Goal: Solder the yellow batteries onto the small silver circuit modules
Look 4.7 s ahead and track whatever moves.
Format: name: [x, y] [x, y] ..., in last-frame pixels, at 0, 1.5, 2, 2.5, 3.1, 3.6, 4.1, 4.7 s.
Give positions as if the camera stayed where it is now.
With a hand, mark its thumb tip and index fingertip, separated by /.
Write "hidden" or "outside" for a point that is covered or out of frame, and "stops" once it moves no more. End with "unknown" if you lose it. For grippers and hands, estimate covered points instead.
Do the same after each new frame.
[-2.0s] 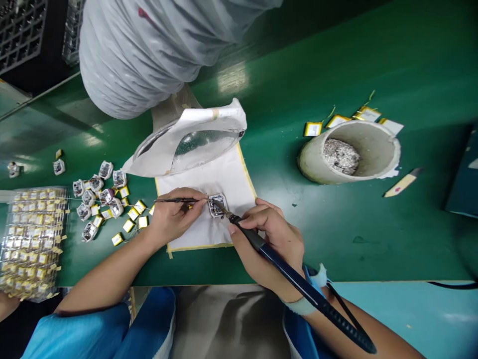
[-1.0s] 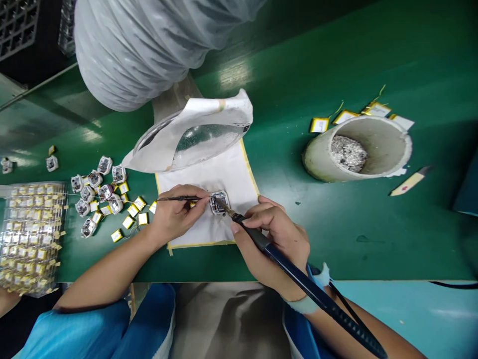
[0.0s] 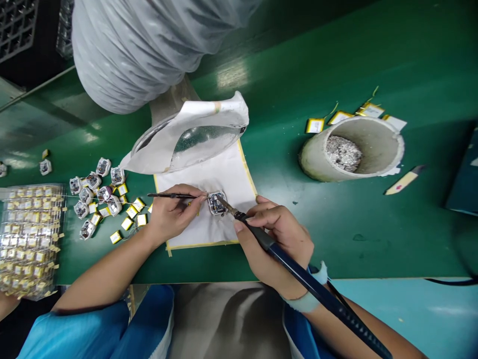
dark blue soldering iron: [284, 258] [294, 256] [280, 237] [269, 222] [292, 251] [383, 298] [331, 276] [285, 258]
black tweezers: [174, 195] [230, 214] [128, 159] [121, 178] [133, 173] [222, 209] [193, 224] [206, 213]
small silver circuit module: [217, 202] [216, 206] [117, 169] [98, 143] stops
small silver circuit module: [117, 176] [117, 176] [119, 180] [121, 184] [131, 179] [216, 205] stops
left hand: [203, 199]/[201, 194] [219, 219]/[218, 206] [132, 169]/[128, 158] [116, 193]/[126, 177] [134, 185]/[133, 176] [212, 216]/[217, 199] [184, 216]/[188, 213] [199, 204]/[200, 204]
right hand: [237, 220]/[250, 229] [250, 218]/[267, 227] unknown

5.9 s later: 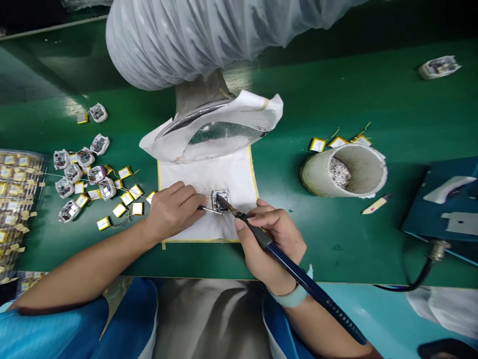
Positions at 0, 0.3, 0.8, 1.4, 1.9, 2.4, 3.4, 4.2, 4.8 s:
dark blue soldering iron: [280, 257] [290, 262] [287, 257] [266, 251] [297, 258] [284, 255] [277, 258] [283, 256] [279, 257]
black tweezers: [209, 209] [190, 198] [158, 199] [189, 221] [190, 194] [185, 198] [188, 198] [184, 194] [187, 199]
small yellow battery: [152, 197] [152, 197] [173, 207] [205, 220] [206, 201] [196, 201] [196, 200] [195, 198] hidden
left hand: [204, 201]/[203, 202] [191, 194]/[192, 190] [150, 206]/[153, 198] [207, 220]/[207, 221] [196, 197]/[210, 185] [208, 200]/[214, 193] [211, 198]/[216, 196] [209, 195]/[212, 191] [210, 197]/[217, 195]
right hand: [237, 218]/[249, 226] [244, 222]/[259, 230] [244, 222]/[259, 227] [226, 226]/[238, 217] [254, 215]/[267, 225] [244, 219]/[257, 226] [237, 222]/[250, 228] [242, 220]/[256, 228] [240, 218]/[252, 227]

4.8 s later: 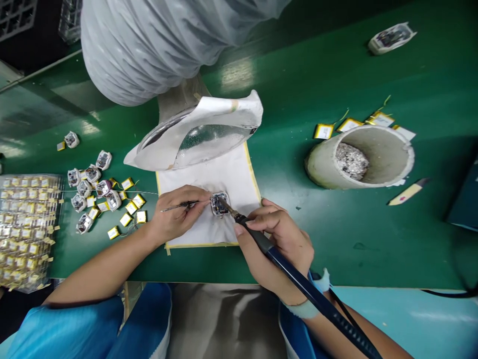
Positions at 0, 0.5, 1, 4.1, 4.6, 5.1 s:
black tweezers: [184, 205] [183, 203] [183, 204] [214, 202] [175, 207] [204, 179]
small silver circuit module: [103, 187] [103, 187] [103, 187] [218, 205] [217, 197] [217, 197]
left hand: [208, 202]/[212, 200] [207, 201]/[211, 199] [209, 202]/[213, 199] [209, 206]/[211, 197] [175, 210]/[176, 205] [200, 184]/[198, 182]

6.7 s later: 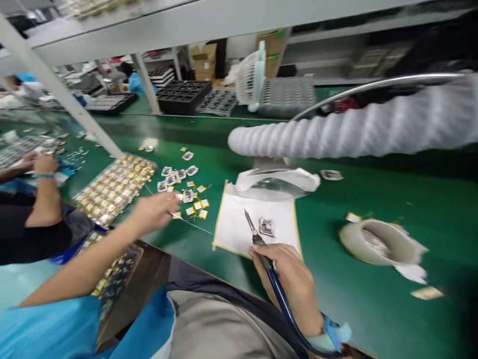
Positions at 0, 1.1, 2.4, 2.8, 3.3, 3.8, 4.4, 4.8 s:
dark blue soldering iron: [274, 281] [344, 268] [325, 268] [325, 269] [323, 269] [323, 273] [338, 282] [338, 272]
black tweezers: [172, 212] [253, 225] [261, 225] [261, 225] [255, 237] [229, 223] [232, 217] [258, 207]
small yellow battery: [202, 213] [202, 213] [202, 213] [202, 213] [202, 213] [202, 213] [241, 217] [263, 214]
left hand: [186, 212]/[187, 207] [251, 218]/[262, 217] [255, 214]/[262, 217] [255, 215]/[262, 218] [260, 231]/[264, 220] [241, 215]/[239, 206] [239, 216]/[240, 212] [261, 208]/[271, 206]
right hand: [255, 251]/[253, 250] [303, 232]/[311, 240] [289, 236]/[298, 244] [287, 237]/[296, 244] [292, 235]/[299, 236] [295, 241]/[300, 242] [297, 242]/[310, 250] [303, 238]/[310, 245]

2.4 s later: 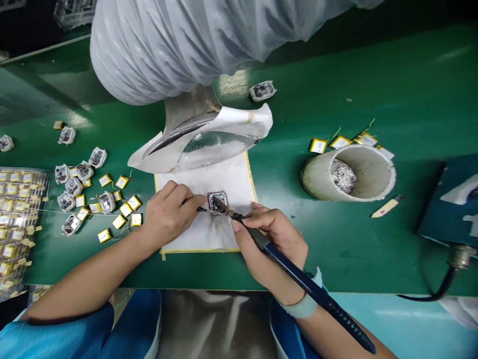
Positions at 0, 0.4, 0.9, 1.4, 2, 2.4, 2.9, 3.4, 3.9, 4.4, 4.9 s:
dark blue soldering iron: [279, 257] [278, 258] [276, 258] [277, 264] [294, 272] [293, 261] [281, 261] [281, 262] [282, 263] [282, 264] [274, 262]
black tweezers: [205, 210] [204, 210] [204, 223] [169, 223] [168, 215] [180, 207] [178, 209] [179, 196] [175, 196] [173, 197] [179, 197]
small yellow battery: [136, 219] [136, 219] [136, 219] [136, 219] [183, 206] [195, 207] [188, 212] [190, 202] stops
left hand: [195, 197]/[203, 199] [195, 199]/[203, 200] [208, 213]/[209, 197] [179, 207]/[175, 192] [177, 209]/[178, 200] [185, 205]/[199, 194] [204, 212]/[208, 205] [207, 199]/[210, 198] [204, 200]/[204, 194] [204, 202]/[205, 198] [207, 199]/[210, 195]
right hand: [235, 220]/[246, 229] [234, 221]/[244, 229] [236, 220]/[246, 217] [239, 234]/[248, 225] [244, 228]/[259, 238] [249, 223]/[259, 228] [238, 223]/[248, 228] [238, 225]/[250, 233] [238, 224]/[250, 232] [238, 224]/[250, 232] [232, 224]/[243, 231]

